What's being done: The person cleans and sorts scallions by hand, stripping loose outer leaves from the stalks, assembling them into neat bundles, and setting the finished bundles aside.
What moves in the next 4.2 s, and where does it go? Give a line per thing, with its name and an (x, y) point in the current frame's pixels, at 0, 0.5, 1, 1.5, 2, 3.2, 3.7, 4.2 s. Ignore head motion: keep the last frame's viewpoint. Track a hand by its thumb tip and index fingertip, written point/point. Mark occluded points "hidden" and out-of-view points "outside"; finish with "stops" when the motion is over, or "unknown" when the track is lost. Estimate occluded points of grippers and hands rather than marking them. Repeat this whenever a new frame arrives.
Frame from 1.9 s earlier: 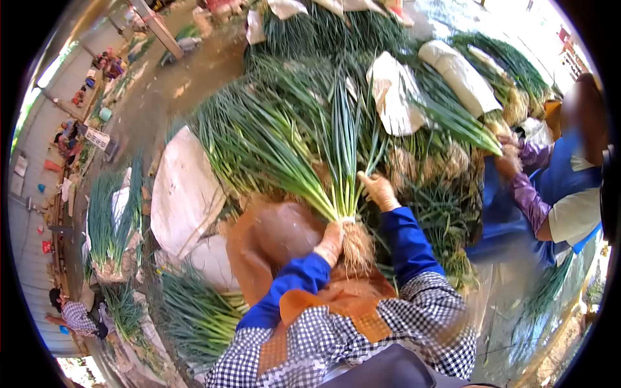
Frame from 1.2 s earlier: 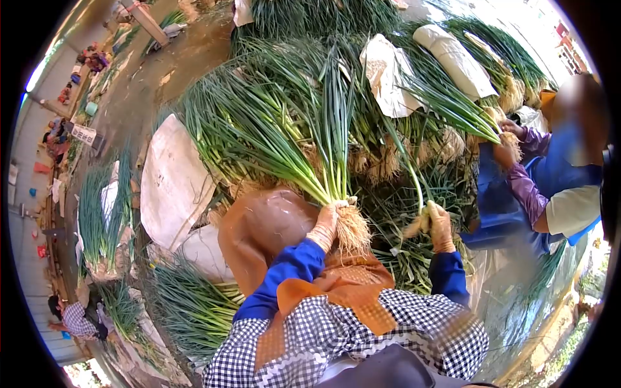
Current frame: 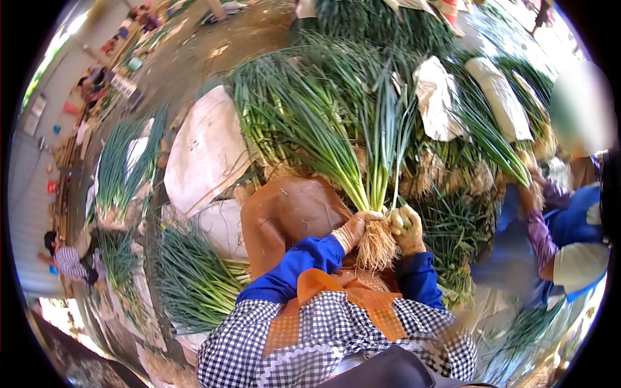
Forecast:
large bundle of scallions: (351, 163) (357, 161) (326, 129) (338, 156) (338, 157) (332, 148) (337, 142) (312, 142)
left hand: (379, 217)/(387, 216) (369, 215)/(386, 202) (346, 185)/(352, 173) (380, 216)/(381, 213) (375, 210)/(379, 208) (370, 201)/(381, 205) (362, 197)/(369, 188) (343, 186)/(351, 178)
right hand: (406, 205)/(400, 220) (409, 276)/(414, 274) (408, 160)/(405, 162) (389, 189)/(395, 193) (401, 220)/(406, 230) (419, 222)/(422, 213) (401, 164)/(399, 167) (407, 179)/(407, 176)

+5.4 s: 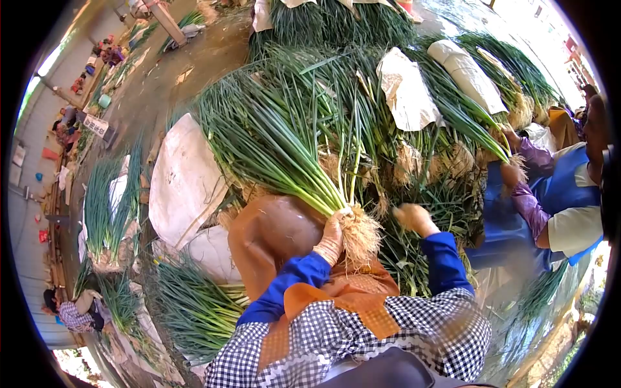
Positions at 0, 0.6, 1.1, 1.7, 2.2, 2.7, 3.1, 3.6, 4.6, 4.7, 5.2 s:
large bundle of scallions: (303, 173) (301, 175) (295, 168) (303, 170) (294, 159) (315, 177) (312, 175) stops
left hand: (345, 209)/(351, 207) (349, 213)/(352, 208) (341, 211)/(350, 210) (343, 218)/(350, 213) (325, 209)/(329, 196) (357, 221)/(363, 216) (353, 220)/(358, 214) (350, 218)/(356, 218) (350, 218)/(355, 216) (347, 218)/(352, 217) (347, 215)/(354, 210)
right hand: (392, 203)/(389, 208) (349, 181)/(355, 188) (410, 249)/(412, 248) (339, 200)/(340, 193) (376, 184)/(378, 181) (373, 185)/(366, 188) (359, 205)/(358, 208) (357, 206)/(349, 197) (358, 208)/(356, 205) (364, 211)/(367, 211) (359, 198)/(364, 199)

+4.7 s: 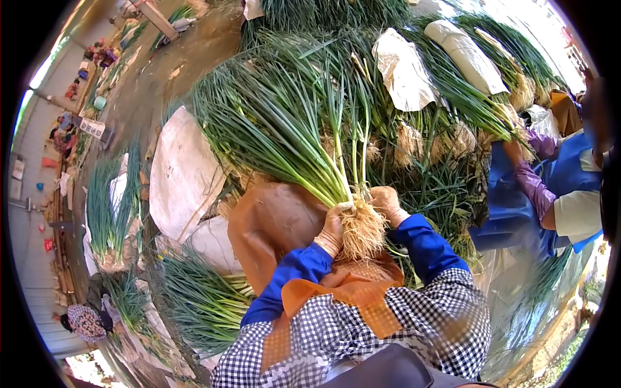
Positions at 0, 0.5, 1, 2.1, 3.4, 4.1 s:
right hand: (365, 194)/(368, 194) (358, 181)/(364, 182) (351, 145)/(343, 148) (356, 188)/(360, 190) (388, 185)/(383, 188) (348, 148)/(350, 143)

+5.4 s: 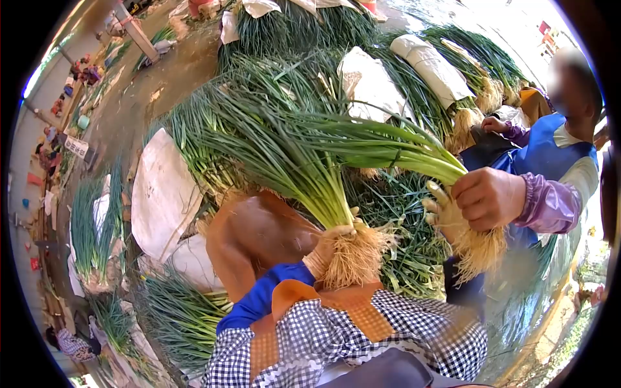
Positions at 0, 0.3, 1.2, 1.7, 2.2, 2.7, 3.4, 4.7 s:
large bundle of scallions: (309, 182) (319, 188) (327, 198) (329, 197) (299, 195) (118, 219) (187, 348) (193, 319)
small bunch of peeled scallions: (408, 155) (407, 169) (368, 199) hidden hidden hidden hidden hidden
left hand: (348, 228)/(357, 209) (355, 235)/(362, 218) (355, 245)/(370, 237) (341, 242)/(354, 232) (319, 238)/(328, 234) (125, 268)/(135, 246) (227, 349)/(228, 339) (233, 341)/(226, 339)
right hand: (472, 194)/(458, 186) (492, 198)/(481, 185) (379, 267)/(378, 255) (398, 222)/(392, 209) (325, 253)/(333, 215) (136, 292)/(95, 257) (187, 287)/(166, 279) (386, 240)/(386, 237)

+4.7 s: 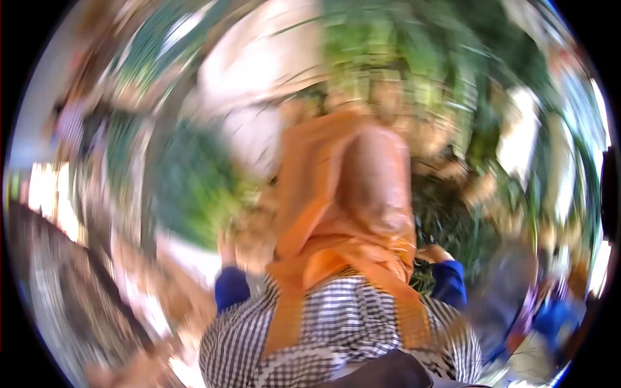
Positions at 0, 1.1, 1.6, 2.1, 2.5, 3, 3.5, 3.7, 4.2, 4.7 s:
thin bunch of scallions: hidden hidden hidden (470, 113) (447, 146) (446, 145) (459, 157) (453, 158) (450, 154) (444, 156)
left hand: (230, 234)/(224, 226) (286, 279)/(286, 281) (258, 253)/(256, 255) (427, 170)/(429, 170) (428, 198)/(427, 196) (420, 202)/(422, 194) (432, 203)/(440, 204) (423, 194)/(428, 206) (419, 192)/(423, 198) (413, 188)/(418, 194)
right hand: (420, 254)/(421, 250) (281, 208)/(279, 202) (429, 194)/(432, 194) (467, 161)/(465, 161) (446, 189)/(449, 191) (441, 196)/(441, 206) (455, 205)/(445, 203) (448, 167)/(433, 169) (433, 240)/(437, 242) (429, 187)/(426, 197)

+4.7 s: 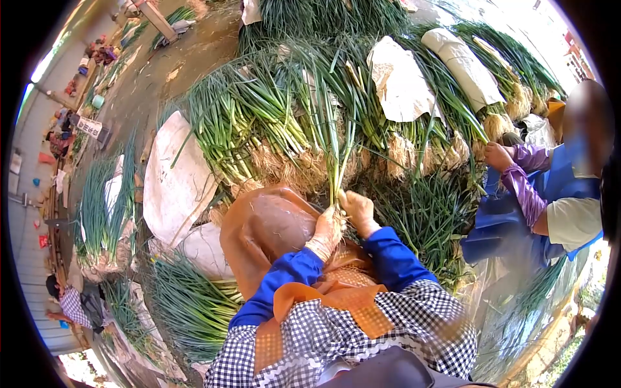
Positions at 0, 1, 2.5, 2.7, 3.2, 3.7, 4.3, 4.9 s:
thin bunch of scallions: (336, 160) (317, 143) (333, 154) (335, 155) (333, 161) (326, 157) (324, 156) (318, 148)
left hand: (333, 204)/(340, 205) (332, 191)/(338, 185) (345, 196)/(349, 196) (340, 198)/(349, 200) (342, 201)/(348, 204) (332, 195)/(340, 199) (330, 199)/(341, 201) (321, 198)/(326, 202)
right hand: (341, 194)/(348, 202) (383, 145)/(386, 140) (398, 231)/(403, 229) (369, 178)/(363, 184) (354, 180)/(348, 180) (368, 207)/(365, 216) (345, 157)/(334, 160) (337, 182)/(337, 177)

